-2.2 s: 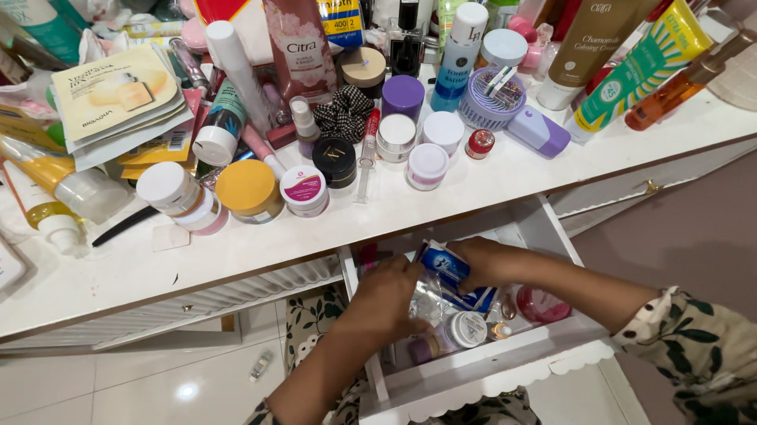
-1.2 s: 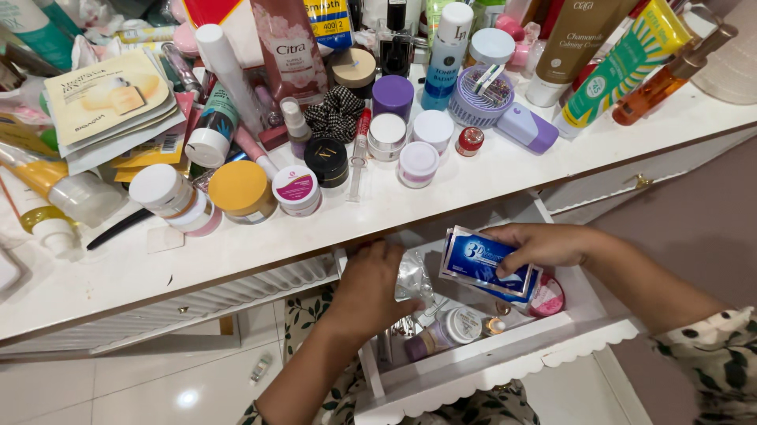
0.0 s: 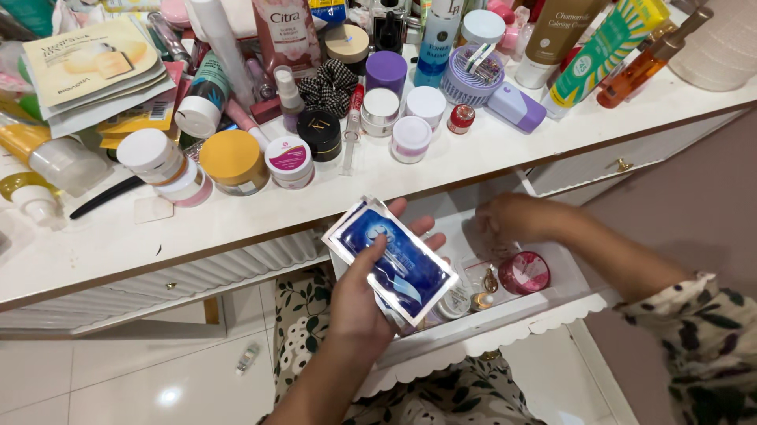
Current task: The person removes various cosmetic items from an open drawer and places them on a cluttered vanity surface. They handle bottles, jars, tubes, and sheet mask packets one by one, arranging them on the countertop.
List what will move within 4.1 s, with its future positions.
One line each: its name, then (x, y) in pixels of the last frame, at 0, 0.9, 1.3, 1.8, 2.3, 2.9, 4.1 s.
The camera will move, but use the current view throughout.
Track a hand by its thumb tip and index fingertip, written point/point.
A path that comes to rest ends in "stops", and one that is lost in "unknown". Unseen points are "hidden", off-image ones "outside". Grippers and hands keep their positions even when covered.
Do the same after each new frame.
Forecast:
stack of blue foil sachets: (392, 260) (372, 269) (371, 269) (373, 269) (414, 274) (407, 282) (389, 280)
small clear bag of gold jewelry: (485, 279) (486, 278) (484, 280) (479, 279) (442, 247) (415, 247) (394, 254)
left hand: (381, 236)/(400, 205) (367, 243)/(381, 218) (365, 244)/(380, 219) (367, 243)/(382, 219) (401, 239)/(431, 238) (412, 259)/(421, 232) (395, 265)/(399, 236)
right hand: (494, 241)/(486, 230) (488, 283)/(468, 263) (482, 269)/(474, 252) (486, 287)/(465, 270) (444, 254)/(427, 236) (502, 267)/(481, 232) (499, 210)/(495, 188)

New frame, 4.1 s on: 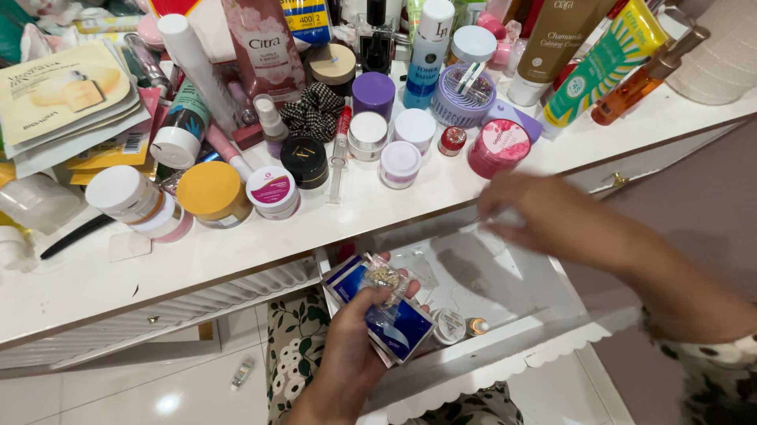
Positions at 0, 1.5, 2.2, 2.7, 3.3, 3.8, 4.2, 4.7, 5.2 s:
stack of blue foil sachets: (380, 307) (356, 307) stops
small clear bag of gold jewelry: (384, 280) (357, 280) (357, 278) (357, 275) (357, 276) (354, 277) (358, 279) stops
white jar with printed lid: (447, 326) (447, 326) (440, 326) (461, 203) (448, 164) stops
small white plastic spatula: hidden hidden hidden hidden hidden hidden (464, 243) (517, 123) (511, 132)
left hand: (386, 292)/(390, 259) (359, 289)/(361, 253) (359, 290)/(361, 255) (360, 289)/(361, 253) (358, 288)/(360, 253) (357, 289)/(356, 254) (359, 291)/(359, 257) stops
right hand: (492, 231)/(487, 209) (472, 306)/(475, 289) (457, 352)/(450, 314) (467, 234)/(469, 186) (447, 269)/(436, 255) (427, 314)/(430, 308) (455, 248)/(446, 240) (508, 135)/(513, 126) (495, 185)/(493, 163)

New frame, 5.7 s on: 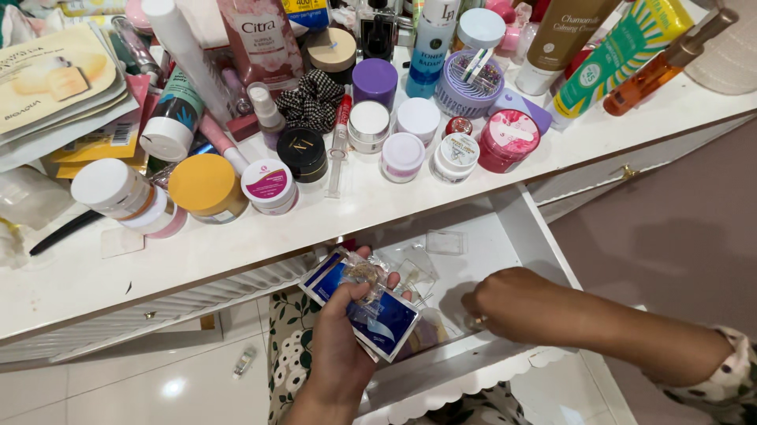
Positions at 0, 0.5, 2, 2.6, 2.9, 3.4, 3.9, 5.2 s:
stack of blue foil sachets: (361, 302) (362, 307) (382, 303) (379, 305) (385, 307) (399, 313) (397, 311) (389, 308)
small clear bag of gold jewelry: (363, 275) (366, 275) (392, 270) (377, 276) (378, 274) (423, 251) (403, 264) (390, 280)
small amber dropper bottle: (475, 320) (436, 254) (359, 146) stops
left hand: (365, 287)/(368, 251) (365, 289)/(369, 253) (391, 287)/(392, 254) (385, 284)/(390, 268) (382, 281)/(398, 269) (383, 279)/(407, 268) (393, 279)/(403, 268) (387, 275)/(386, 259)
right hand: (489, 321)/(482, 317) (459, 247)/(446, 240) (411, 239)/(390, 229) (386, 314)/(360, 253) (395, 303)/(365, 261) (420, 253)/(396, 221) (411, 285)/(390, 237) (643, 189)/(646, 172)

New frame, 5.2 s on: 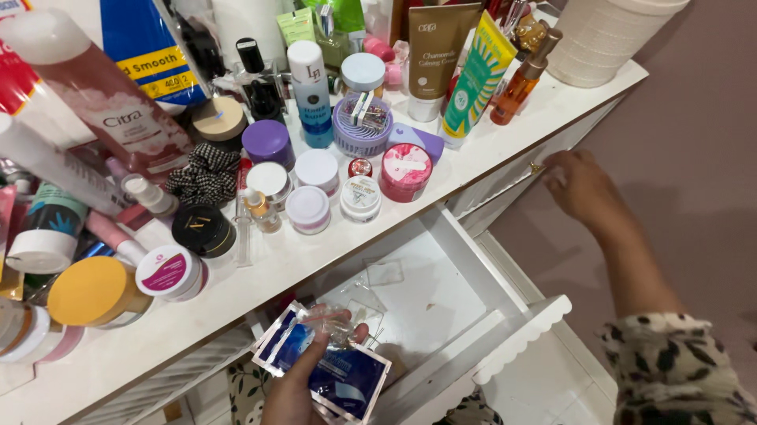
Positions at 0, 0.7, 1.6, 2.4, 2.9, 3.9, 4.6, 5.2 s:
stack of blue foil sachets: (323, 362) (345, 339) (510, 261) (566, 203) (556, 241) stops
small clear bag of gold jewelry: (328, 329) (354, 304) (540, 242) (574, 192) hidden hidden hidden hidden
white side drawer with gold knob: (535, 168) (552, 174) (574, 194) stops
empty clear plastic bag: hidden hidden hidden hidden hidden (353, 319) (335, 321) (345, 302)
left hand: (321, 327)/(322, 308) (347, 305)/(348, 289) (522, 240)/(521, 229) (536, 236)/(502, 201) (393, 312)/(393, 288) (356, 354)/(340, 336) (307, 344)/(313, 319) (305, 371)/(314, 336)
right hand: (549, 183)/(547, 167) (564, 206)/(554, 205) (575, 243)/(566, 209) (572, 197)/(562, 184) (561, 240)/(543, 229) (385, 318)/(341, 295) (366, 306)/(343, 301) (376, 297)/(352, 290)

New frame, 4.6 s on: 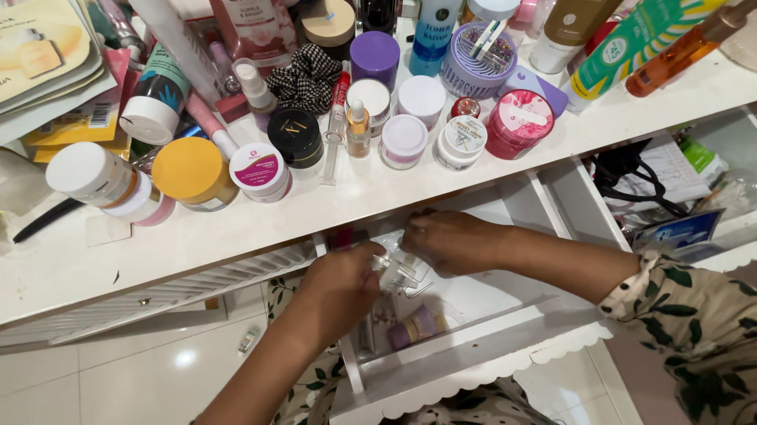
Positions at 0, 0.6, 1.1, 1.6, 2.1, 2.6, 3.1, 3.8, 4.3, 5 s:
empty clear plastic bag: (400, 262) (409, 248) (432, 250) (387, 249) (387, 263) (331, 277) (333, 272) (388, 290) (409, 304) (468, 318)
small white ointment tube: (405, 274) (405, 274) (405, 274) (405, 274) (404, 273) (403, 273) (402, 273) (399, 279) (408, 280) (408, 289)
left hand: (374, 275)/(382, 254) (364, 300)/(379, 270) (367, 304)/(371, 294) (364, 319)/(362, 302) (370, 275)/(363, 257) (334, 281)/(328, 274) (331, 284)/(317, 262) (378, 301)/(383, 300) (386, 309)/(395, 309) (453, 323)/(455, 318)
right hand: (429, 257)/(406, 246) (443, 251)/(418, 238) (446, 245)/(439, 246) (395, 245)/(391, 231) (412, 276)/(392, 260) (411, 282)/(408, 273) (426, 286)/(424, 282) (438, 289)/(433, 279) (448, 277)/(449, 256) (403, 275)/(386, 263)

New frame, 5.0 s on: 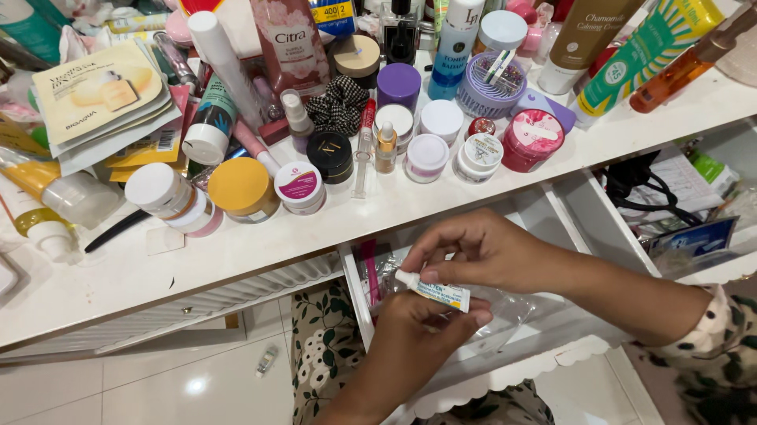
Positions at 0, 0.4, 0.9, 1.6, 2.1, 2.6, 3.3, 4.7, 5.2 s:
empty clear plastic bag: (494, 316) (498, 320) (507, 318) (508, 318) (510, 324) (519, 340) (403, 273) (312, 314) (315, 311)
small white ointment tube: (435, 290) (435, 289) (432, 286) (444, 286) (449, 289) (450, 304) (658, 232) hidden hidden
small clear plastic piece: hidden hidden hidden hidden hidden hidden (415, 308) (402, 296) (490, 299)
left hand: (480, 321)/(481, 318) (482, 317)/(478, 323) (486, 313)/(491, 320) (481, 307)/(490, 311) (485, 312)/(494, 313) (497, 324)/(508, 323) (387, 299)/(395, 285) (300, 333)/(298, 304) (308, 326)/(306, 298)
right hand: (431, 277)/(414, 267) (434, 277)/(415, 274) (450, 273)/(416, 280) (465, 267)/(421, 277) (470, 271)/(427, 280) (472, 297)/(435, 290) (666, 223)/(659, 222) (408, 297)/(398, 295) (499, 283)/(499, 284)

